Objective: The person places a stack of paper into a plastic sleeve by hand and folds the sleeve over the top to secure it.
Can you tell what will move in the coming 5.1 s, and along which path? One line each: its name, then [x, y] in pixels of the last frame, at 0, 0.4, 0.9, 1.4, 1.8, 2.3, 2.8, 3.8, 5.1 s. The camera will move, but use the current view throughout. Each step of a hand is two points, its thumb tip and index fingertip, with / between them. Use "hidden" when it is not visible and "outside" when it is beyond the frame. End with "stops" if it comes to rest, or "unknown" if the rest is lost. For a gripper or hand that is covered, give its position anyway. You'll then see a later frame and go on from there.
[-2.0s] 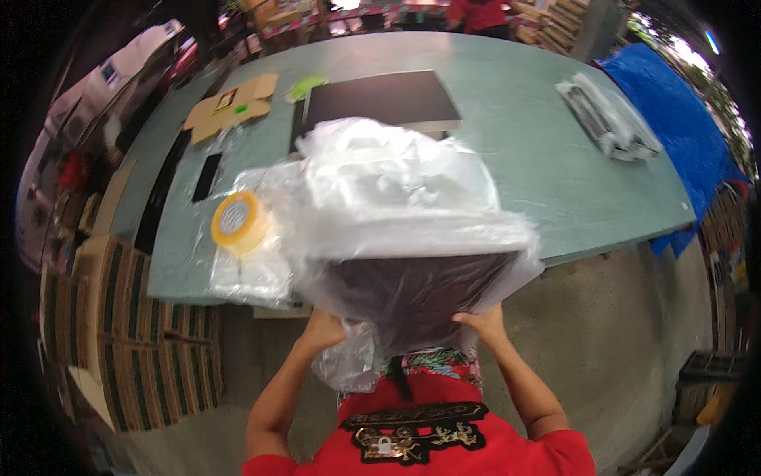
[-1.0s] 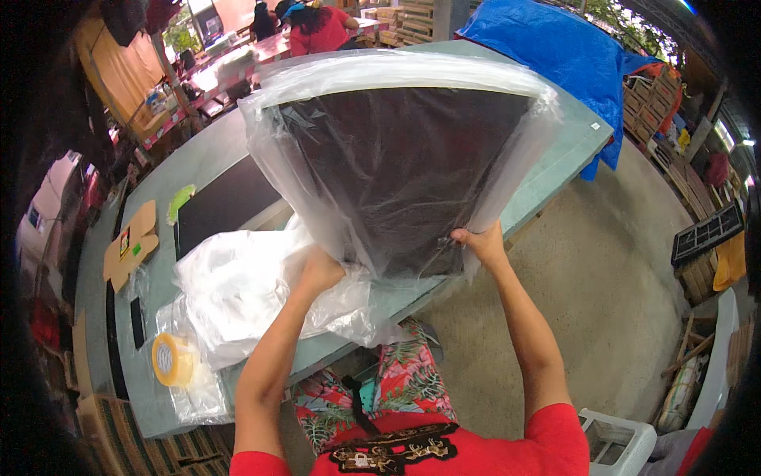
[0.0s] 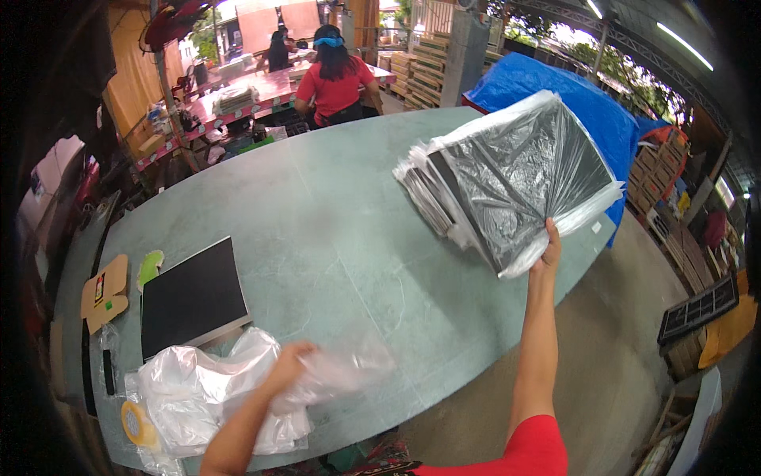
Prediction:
plastic-wrapped stack of black boards: [523, 184] [479, 174] stops
stack of black and white boards: [193, 297] [193, 297] [193, 297] [193, 297] [193, 297] [193, 297] [193, 297] [155, 331] [171, 405]
clear plastic sleeve: [335, 371] [381, 408] [385, 409] [294, 450] [222, 469] [151, 473] [165, 411] [172, 404] outside
pile of clear plastic sleeves: [214, 393] [214, 393] [214, 393] [214, 393] [214, 393] [176, 416] [133, 466] stops
roll of yellowish packing tape: [138, 424] [138, 424] [138, 424] [138, 424] [138, 424] [125, 428] [126, 438] stops
left hand: [294, 366]/[299, 357] [357, 406]/[354, 405] [365, 403]/[362, 400] [354, 432]/[350, 419] outside/[245, 475] [124, 445]/[125, 451] [143, 368]/[145, 364] [135, 361]/[145, 360] outside/[172, 454]
right hand: [540, 217]/[530, 205] [502, 185]/[497, 187] [497, 172]/[501, 162] [282, 422]/[291, 425] outside [205, 402]/[193, 387] [197, 362]/[194, 343] [146, 391]/[157, 370] [234, 464]/[246, 423]

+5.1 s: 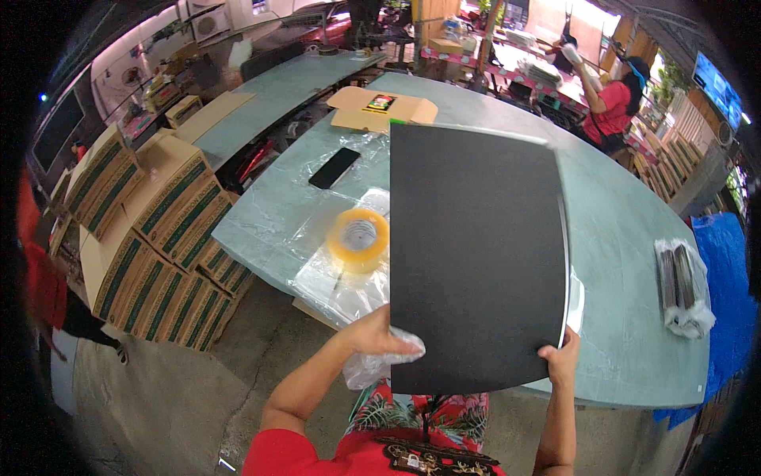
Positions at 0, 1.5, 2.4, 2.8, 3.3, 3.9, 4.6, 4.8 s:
stack of black and white boards: [478, 259] [492, 364] [491, 376] [487, 360] stops
clear plastic sleeve: [378, 359] [493, 257] [392, 398] [392, 383] [411, 381] [492, 417] [524, 414] [516, 427]
pile of clear plastic sleeves: [575, 297] [532, 265] [525, 257] stops
left hand: [413, 353]/[409, 297] [493, 250]/[503, 232] [431, 382]/[423, 344] [425, 368]/[412, 336] [436, 344]/[434, 331] [539, 388]/[535, 375] [549, 391]/[545, 377] [531, 409]/[529, 398]
right hand: [535, 351]/[543, 324] [560, 364]/[565, 351] [584, 377]/[573, 370] [575, 337]/[566, 327] outside [469, 432]/[484, 420] [505, 429]/[531, 410] [521, 430]/[537, 416]

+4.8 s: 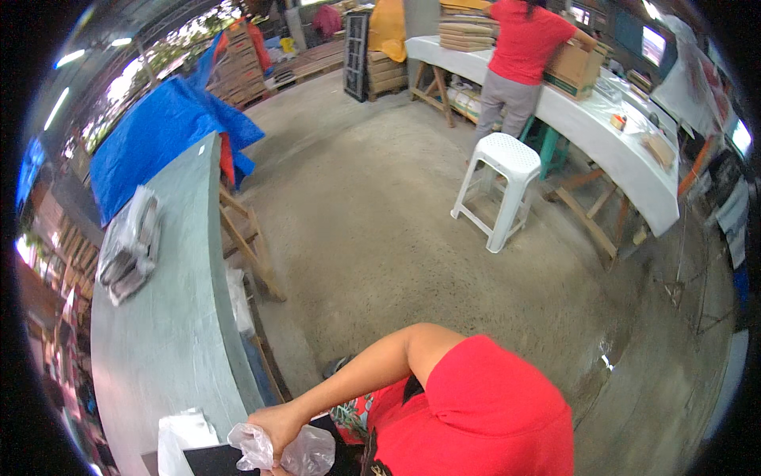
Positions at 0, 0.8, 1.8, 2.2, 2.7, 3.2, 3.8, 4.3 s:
clear plastic sleeve: [283, 450] outside outside outside outside outside outside outside
left hand: [260, 454]/[259, 447] outside outside outside outside outside outside outside
right hand: [274, 467]/[258, 448] outside outside [237, 461]/[234, 453] [191, 472]/[189, 467] [202, 466]/[193, 456] outside outside

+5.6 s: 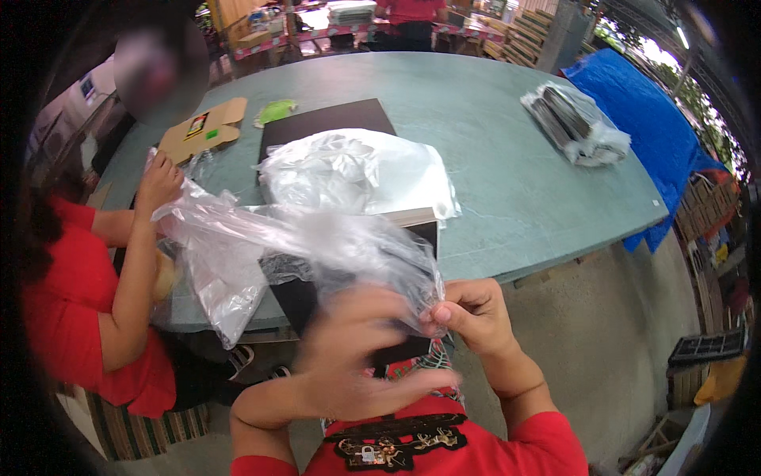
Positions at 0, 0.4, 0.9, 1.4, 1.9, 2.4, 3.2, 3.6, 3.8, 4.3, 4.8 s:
stack of black and white boards: [357, 280] [357, 280] [357, 280] [357, 280] [357, 280] [369, 291] stops
clear plastic sleeve: [351, 250] [413, 277] [355, 353] [406, 314] [368, 331] [364, 270] [380, 343] [403, 435] [398, 430] [397, 438] [403, 405]
left hand: [358, 304]/[345, 282] [412, 328]/[414, 320] [323, 280]/[340, 286] [349, 386]/[345, 371] [313, 387]/[307, 376] [268, 296]/[280, 250] [260, 359]/[260, 341] [286, 437]/[299, 446] [300, 434]/[302, 426] [322, 416]/[322, 413] [345, 369]/[329, 353]
right hand: [454, 302]/[449, 314] [428, 216]/[421, 161] [388, 398]/[363, 398] [465, 311]/[458, 298] [445, 287]/[442, 270] [468, 252]/[440, 220] [489, 329]/[471, 305] [496, 408]/[479, 403] [483, 396]/[467, 392] [468, 414]/[457, 409] [418, 357]/[433, 330]

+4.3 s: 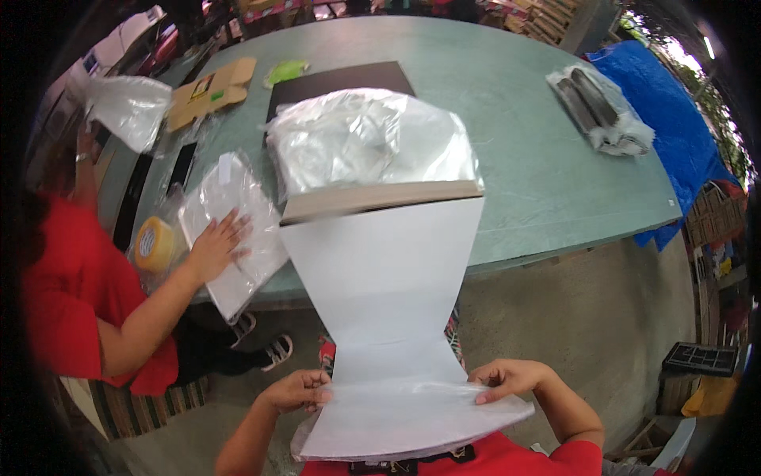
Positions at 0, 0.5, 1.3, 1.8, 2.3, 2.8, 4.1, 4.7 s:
clear plastic sleeve: [407, 420] [410, 380] [401, 367] stops
pile of clear plastic sleeves: [373, 143] [373, 143] [373, 143] [373, 137] [388, 134] [388, 134] [385, 142] [359, 132]
clear plastic sleeve: hidden hidden hidden hidden hidden [431, 113] [238, 81] [164, 149]
left hand: [329, 395]/[329, 391] [352, 340]/[335, 323] [326, 379]/[329, 367] [274, 124]/[273, 102] [431, 183]/[425, 162] [436, 109]/[428, 97] [194, 62]/[205, 60] [94, 132]/[112, 130]
right hand: [482, 399]/[471, 392] [429, 331]/[446, 304] [479, 343]/[462, 339] [417, 386]/[400, 376] [394, 380]/[382, 362] [394, 379]/[382, 364] [343, 141]/[365, 124] [346, 107]/[353, 108]

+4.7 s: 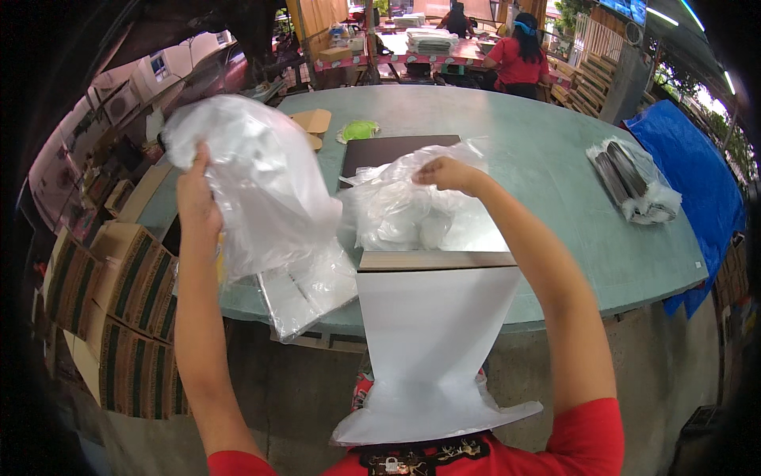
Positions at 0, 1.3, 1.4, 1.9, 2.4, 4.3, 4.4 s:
clear plastic sleeve: [259, 184] [445, 344] [440, 349] [431, 354] [415, 362] [469, 370] [456, 377]
left hand: [196, 148]/[210, 151] [406, 301]/[404, 296] [413, 300]/[411, 295] [461, 357]/[459, 322] [291, 353]/[295, 346] [391, 311]/[389, 299] [384, 304]/[382, 294]
right hand: [417, 181]/[421, 182] [535, 315]/[496, 319] [514, 330]/[479, 335] [461, 336]/[460, 342] [527, 320]/[519, 319] [512, 372]/[479, 379] [504, 389]/[472, 397]

